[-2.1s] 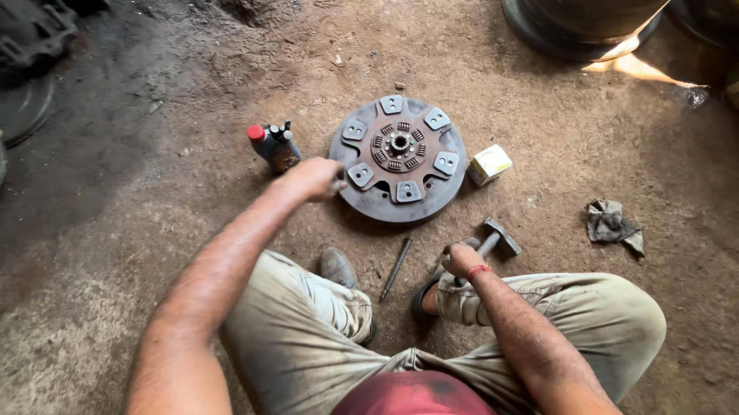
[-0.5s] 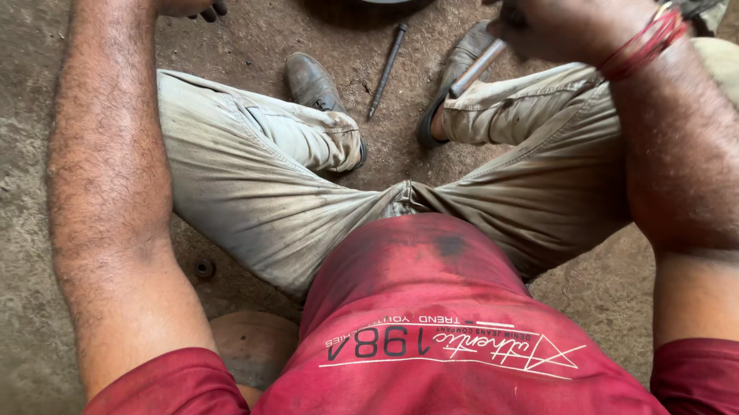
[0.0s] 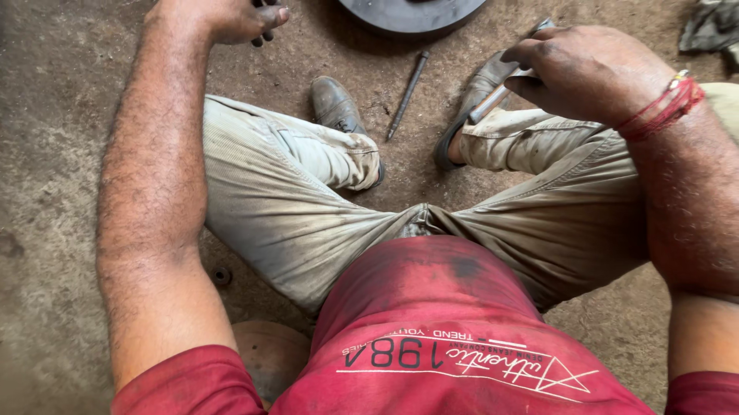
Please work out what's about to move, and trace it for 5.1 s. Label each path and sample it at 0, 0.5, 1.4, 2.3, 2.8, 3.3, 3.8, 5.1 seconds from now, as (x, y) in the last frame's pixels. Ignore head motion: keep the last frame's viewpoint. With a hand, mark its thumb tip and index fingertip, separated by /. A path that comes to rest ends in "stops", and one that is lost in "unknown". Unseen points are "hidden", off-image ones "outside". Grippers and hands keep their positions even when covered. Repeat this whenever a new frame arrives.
left hand: (282, 18)/(265, 18) (277, 16)/(264, 7) (284, 16)/(269, 15) outside outside (290, 1)/(279, 11) (298, 7)/(286, 15) (368, 5)/outside
right hand: (510, 86)/(509, 61) (507, 78)/(508, 60) (498, 79)/(500, 62) (503, 50)/(503, 34) (500, 51)/(500, 38) (374, 133)/(376, 118) (366, 197)/(362, 183) outside

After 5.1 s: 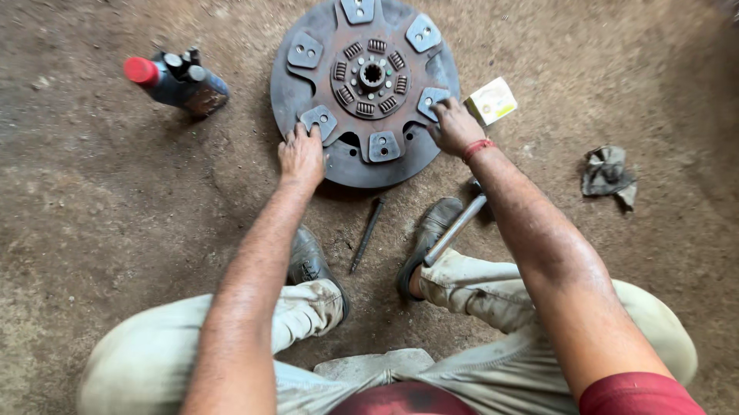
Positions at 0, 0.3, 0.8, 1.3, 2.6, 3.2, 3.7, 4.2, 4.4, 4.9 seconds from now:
left hand: (328, 159)/(313, 132) (332, 155)/(302, 125) (322, 86)/(292, 52) (332, 147)/(305, 98) (332, 150)/(300, 104) (329, 151)/(299, 103) (332, 146)/(299, 99) (334, 154)/(301, 108) stops
right hand: (426, 125)/(431, 105) (422, 105)/(431, 91) (412, 131)/(425, 103) (421, 126)/(432, 82) (417, 128)/(420, 74) (421, 129)/(423, 78) (419, 127)/(422, 76) (421, 133)/(424, 81) stops

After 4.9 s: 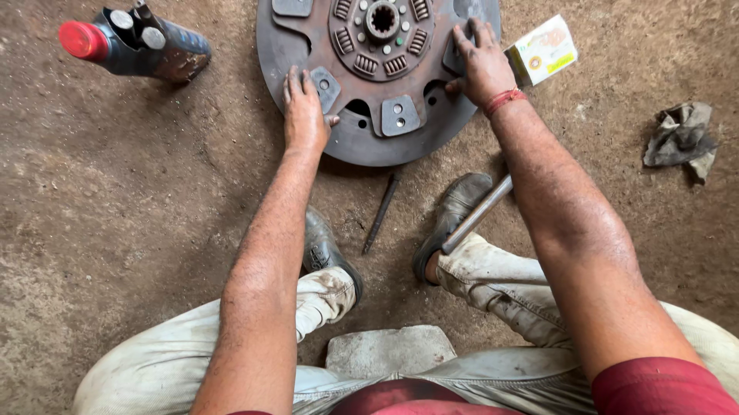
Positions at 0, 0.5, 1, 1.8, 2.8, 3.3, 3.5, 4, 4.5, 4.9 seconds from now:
steel hammer: (491, 199) (491, 199) (512, 185) (482, 197) (547, 196) (605, 195) (562, 188) (494, 178) (474, 187) (463, 183)
steel punch: (380, 213) (380, 213) (390, 184) (395, 97) (431, 100) (425, 100) (422, 104) (416, 107) (414, 107) (410, 114)
left hand: (340, 118)/(301, 61) (364, 129)/(344, 112) (392, 185)/(385, 171) (415, 85)/(413, 83) (436, 100)/(445, 89) (431, 102)/(445, 85) (428, 104)/(437, 90) (426, 107)/(431, 98) (428, 107)/(433, 96) (423, 100)/(429, 91)
right hand: (447, 91)/(451, 22) (468, 88)/(501, 50) (495, 164)/(503, 170) (471, 237)/(473, 229) outside (561, 256)/(557, 257) outside (500, 226)/(498, 219) (496, 209)/(490, 229) (487, 192)/(480, 221)

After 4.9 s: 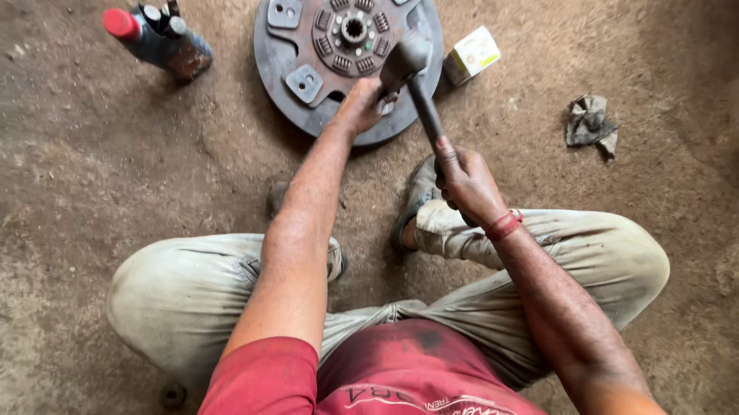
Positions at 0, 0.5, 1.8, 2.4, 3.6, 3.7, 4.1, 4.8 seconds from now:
steel hammer: (425, 106) (444, 102) (424, 105) (439, 105) (469, 163) (470, 160) (455, 163) (455, 163)
steel punch: (382, 96) (379, 89) (380, 96) (384, 91) (372, 198) (373, 215) (390, 222) (390, 222)
left hand: (392, 97)/(395, 89) (388, 95)/(393, 89) (391, 102)/(395, 96) (388, 100)/(391, 92) (387, 173)/(381, 174) (383, 181)/(378, 181) (323, 113)/(286, 81) (320, 109)/(285, 63)
right hand: (446, 143)/(444, 175) (458, 142)/(454, 177) (447, 142)/(447, 174) (444, 143)/(440, 174) (438, 183)/(466, 170) (437, 171)/(463, 150) (406, 57)/(416, 29) (405, 85)/(407, 36)

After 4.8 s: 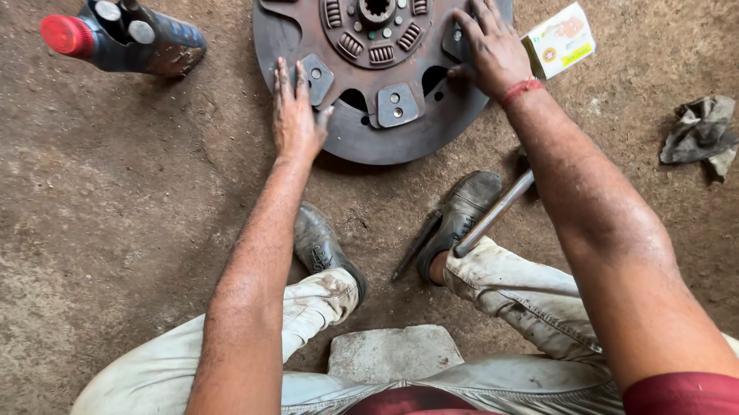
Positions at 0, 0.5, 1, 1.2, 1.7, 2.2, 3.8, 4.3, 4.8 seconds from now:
steel hammer: (506, 202) (506, 202) (506, 202) (506, 202) (506, 202) (518, 190) hidden (500, 213) (533, 172)
steel punch: (416, 246) (416, 246) (416, 246) (416, 246) (416, 246) (412, 245) (435, 114) (415, 112) (421, 111)
left hand: (339, 105)/(295, 48) (341, 111)/(281, 52) (344, 120)/(292, 66) (343, 116)/(293, 65) (340, 117)/(294, 69) (422, 203)/(424, 195) (444, 103)/(451, 86) (446, 94)/(452, 78) (436, 101)/(439, 90)
right hand: (448, 73)/(457, 6) (446, 76)/outside (452, 87)/(453, 9) (452, 84)/(454, 6) (452, 83)/(454, 4) (490, 167)/(536, 161) outside (513, 239)/(508, 230) (520, 204)/(509, 201)

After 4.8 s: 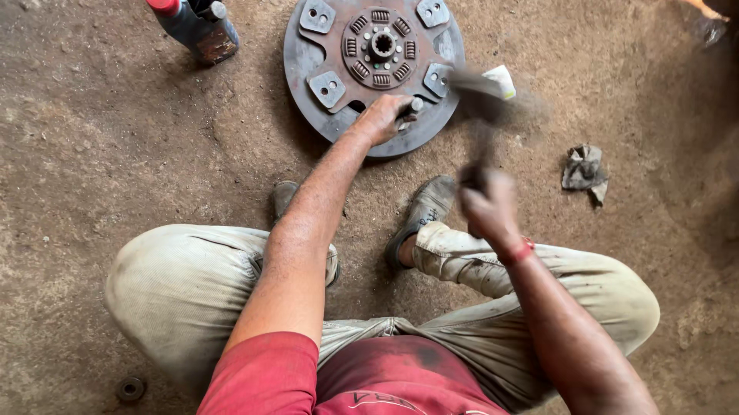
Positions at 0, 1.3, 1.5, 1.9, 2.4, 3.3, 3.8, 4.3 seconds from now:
steel hammer: (485, 138) (459, 133) (490, 125) (487, 144) (457, 180) (451, 188) stops
steel punch: (408, 111) (402, 112) (403, 111) (375, 93) (388, 193) (390, 218) stops
left hand: (412, 120)/(415, 112) (405, 122)/(406, 115) (404, 115)/(410, 106) (371, 76)/(377, 88) (394, 187)/(389, 186) (354, 122)/(314, 77) (334, 115)/(313, 60) (336, 117)/(309, 61)
right hand: (473, 184)/(465, 183) (451, 179)/(452, 183) (467, 180)/(464, 178) (467, 163)/(464, 165) (439, 180)/(465, 170) (417, 96)/(434, 44) (418, 110)/(436, 64) (419, 112)/(431, 61)

